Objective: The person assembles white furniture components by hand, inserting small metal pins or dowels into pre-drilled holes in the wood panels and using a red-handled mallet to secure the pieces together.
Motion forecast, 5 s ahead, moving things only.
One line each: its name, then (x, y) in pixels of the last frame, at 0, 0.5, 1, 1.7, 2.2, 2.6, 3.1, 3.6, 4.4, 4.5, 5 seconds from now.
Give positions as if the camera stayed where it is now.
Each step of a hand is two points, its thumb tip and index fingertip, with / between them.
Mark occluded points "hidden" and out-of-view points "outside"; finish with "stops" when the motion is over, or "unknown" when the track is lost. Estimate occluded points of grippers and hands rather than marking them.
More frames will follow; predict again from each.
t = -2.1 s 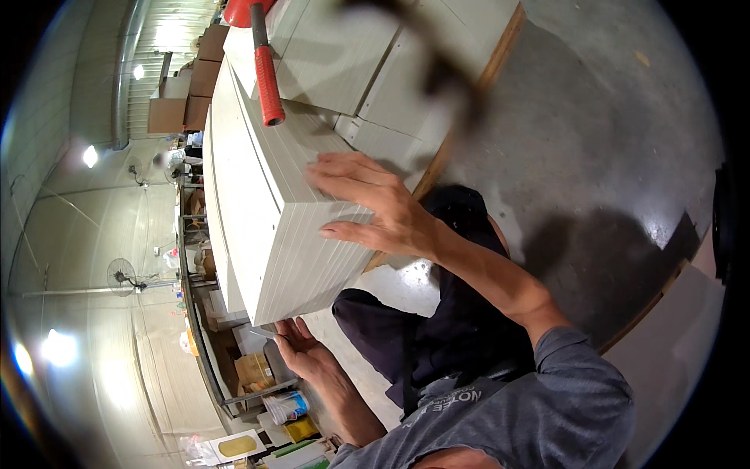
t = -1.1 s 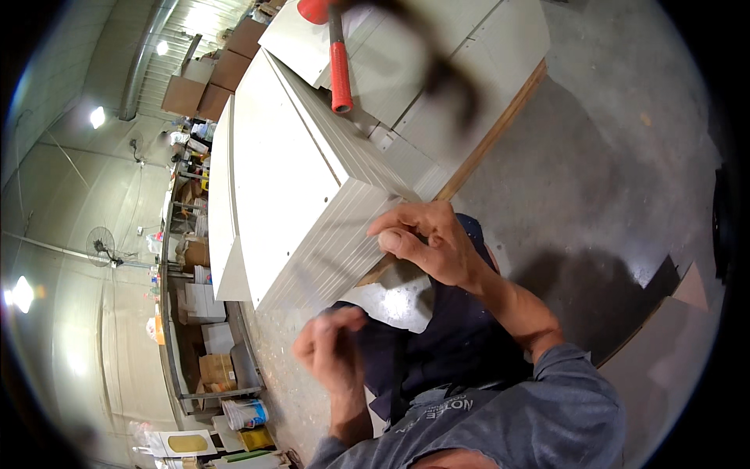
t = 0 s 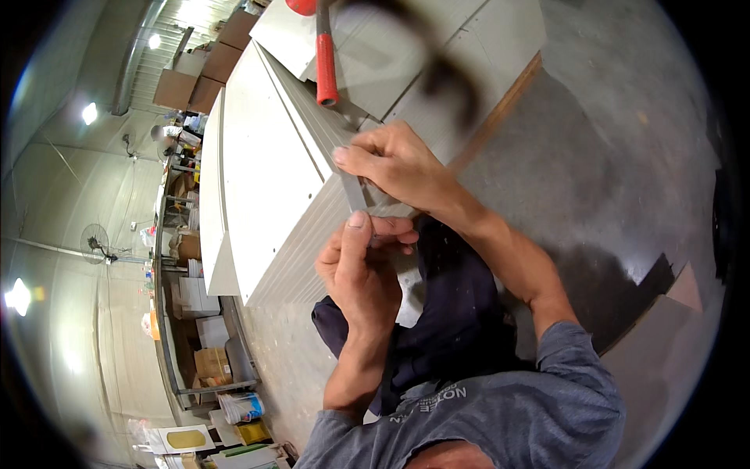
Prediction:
flat metal utility blade: (353, 192) (338, 194) (384, 210) (422, 228) (427, 233) (399, 292) (398, 299) stops
left hand: (357, 216)/(390, 224) (326, 217)/(351, 239) (372, 223)/(387, 243) (407, 240)/(418, 254) (418, 245)/(431, 259) (394, 305)/(404, 319) (393, 313)/(404, 325) stops
right hand: (348, 156)/(381, 179) (345, 158)/(368, 185) (394, 179)/(410, 203) (429, 204)/(438, 225) (425, 204)/(432, 220) (397, 230)/(399, 186) (397, 208)/(386, 185) (372, 200)/(364, 169) (372, 218)/(375, 164) (350, 207)/(344, 153) (349, 172)/(336, 152)

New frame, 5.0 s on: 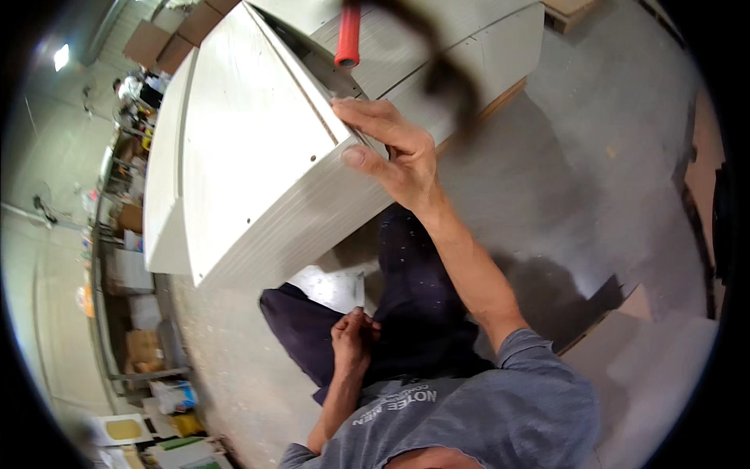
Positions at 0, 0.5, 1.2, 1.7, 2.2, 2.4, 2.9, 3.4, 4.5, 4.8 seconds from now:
flat metal utility blade: (360, 293) (351, 300) (298, 309) (276, 299) (226, 288) (218, 279) (217, 277) (218, 271) (241, 270) (294, 287)
left hand: (358, 309)/(368, 320) (343, 319)/(362, 333) (286, 320)/(302, 326) (261, 303)/(274, 312) (211, 283)/(228, 292) (205, 273)/(219, 282) (203, 270)/(220, 281) (208, 267)/(224, 279) (226, 265)/(248, 280) (281, 278)/(293, 291)
right hand: (360, 143)/(347, 119) (401, 267)/(399, 267) (308, 293)/(315, 301) (289, 290)/(296, 302) (238, 281)/(245, 303) (234, 273)/(242, 300) (232, 271)/(241, 300) (237, 269)/(247, 296) (257, 265)/(269, 290) (305, 282)/(314, 302)

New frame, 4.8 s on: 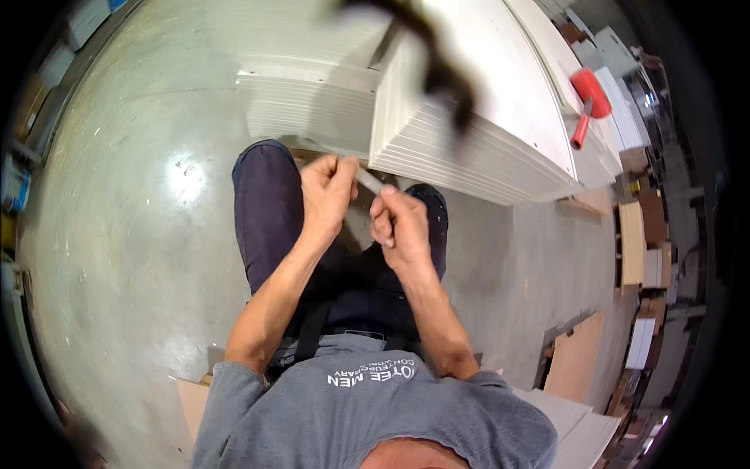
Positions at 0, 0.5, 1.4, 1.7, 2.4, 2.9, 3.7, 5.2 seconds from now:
flat metal utility blade: (367, 179) (420, 108) (365, 183) (354, 189) (430, 144) (427, 143) (408, 125) (401, 126)
left hand: (356, 158)/(354, 181) (398, 87)/(393, 122) (350, 173)/(347, 192) (342, 167)/(336, 194) (423, 134)/(419, 125) (415, 129)/(415, 118) (389, 89)/(389, 117) (403, 87)/(386, 119)
right hand: (391, 187)/(380, 212) (447, 131)/(434, 164) (373, 217)/(368, 233) (474, 141)/(505, 99) (466, 125)/(484, 106) (466, 120)/(482, 111) (472, 127)/(484, 115) (415, 146)/(394, 175)

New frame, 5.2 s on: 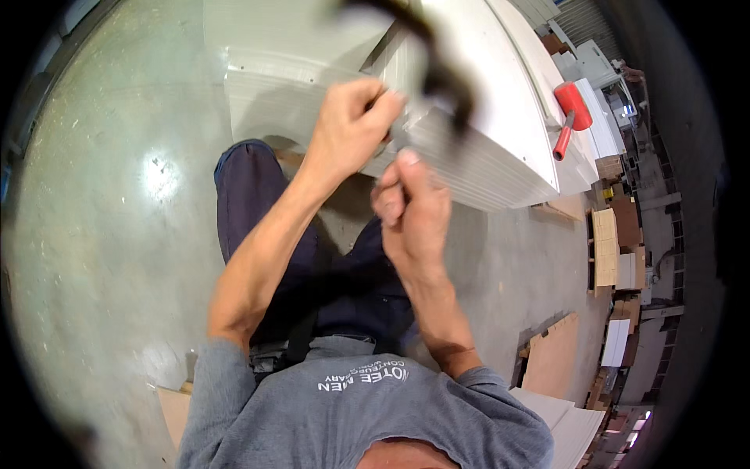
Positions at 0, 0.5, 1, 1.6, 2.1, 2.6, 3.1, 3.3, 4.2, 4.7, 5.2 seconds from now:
flat metal utility blade: (400, 132) (354, 167) (350, 173) (347, 186) (336, 199) (342, 180) (405, 225) (404, 236) (396, 231) (385, 192) (417, 134)
left hand: (404, 94)/(385, 125) (350, 139)/(344, 162) (342, 152)/(334, 176) (340, 160)/(331, 180) (345, 168)/(337, 184) (334, 156)/(330, 180) (396, 192)/(386, 145) (395, 237)/(399, 204) (368, 148)/(370, 130) (365, 171)/(367, 192) (401, 106)/(398, 145)
right hand: (412, 153)/(390, 181) (367, 181)/(358, 206) (365, 183)/(360, 205) (357, 192)/(351, 212) (348, 203)/(344, 222) (359, 187)/(359, 207) (416, 235)/(411, 254) (413, 245)/(408, 262) (411, 243)/(406, 262) (413, 204)/(409, 236) (446, 143)/(428, 174)

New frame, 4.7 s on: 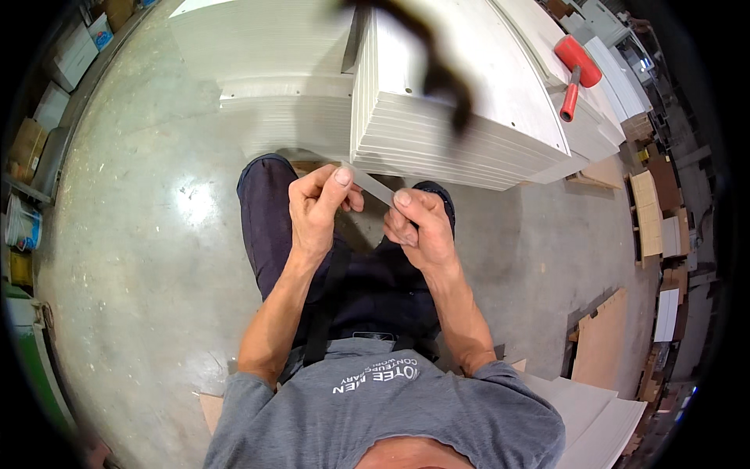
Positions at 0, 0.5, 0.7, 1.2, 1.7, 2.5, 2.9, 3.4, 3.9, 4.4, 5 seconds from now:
flat metal utility blade: (373, 186) (378, 123) (367, 99) (370, 96) (365, 127) (371, 109) (367, 122) (363, 128) (356, 166) (344, 172) (399, 201)
left hand: (345, 170)/(358, 189) (356, 100)/(363, 139) (354, 78)/(360, 118) (355, 75)/(366, 117) (353, 106)/(355, 143) (362, 86)/(361, 125) (358, 98)/(353, 139) (355, 104)/(351, 141) (346, 140)/(346, 167) (345, 142)/(334, 165) (335, 145)/(325, 132)
right hand: (404, 193)/(406, 227) (412, 125)/(400, 161) (413, 108)/(400, 143) (412, 110)/(395, 142) (396, 137)/(384, 164) (407, 125)/(391, 155) (399, 133)/(387, 165) (395, 140)/(384, 170) (377, 167)/(370, 193) (360, 184)/(348, 205) (415, 219)/(408, 236)

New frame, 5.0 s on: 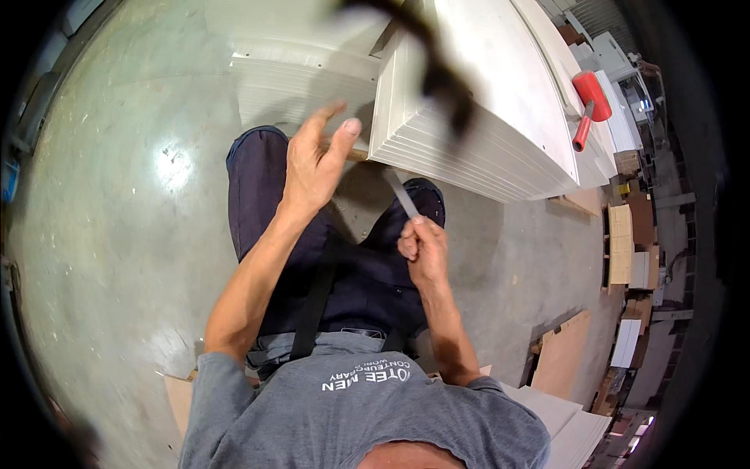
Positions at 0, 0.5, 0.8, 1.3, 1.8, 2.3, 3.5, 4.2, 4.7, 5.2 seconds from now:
flat metal utility blade: (403, 197) (409, 218) (412, 219) (417, 226) (418, 224) (411, 221) (429, 91) (437, 95) (422, 105) (425, 97)
left hand: (358, 129)/(345, 112) (370, 113)/(370, 94) (451, 93)/(443, 31) (419, 113)/(419, 69) (446, 114)/(443, 75) (440, 94)/(438, 81) (423, 61)/(417, 97) (422, 64)/(408, 105) (416, 74)/(398, 109) (426, 69)/(418, 97)
right hand: (417, 217)/(407, 234) (420, 237)/(411, 253) (423, 238)/(414, 253) (431, 245)/(422, 260) (430, 241)/(419, 259) (426, 245)/(415, 261) (453, 123)/(429, 160) (459, 123)/(440, 160) (444, 128)/(421, 164) (444, 126)/(414, 161)

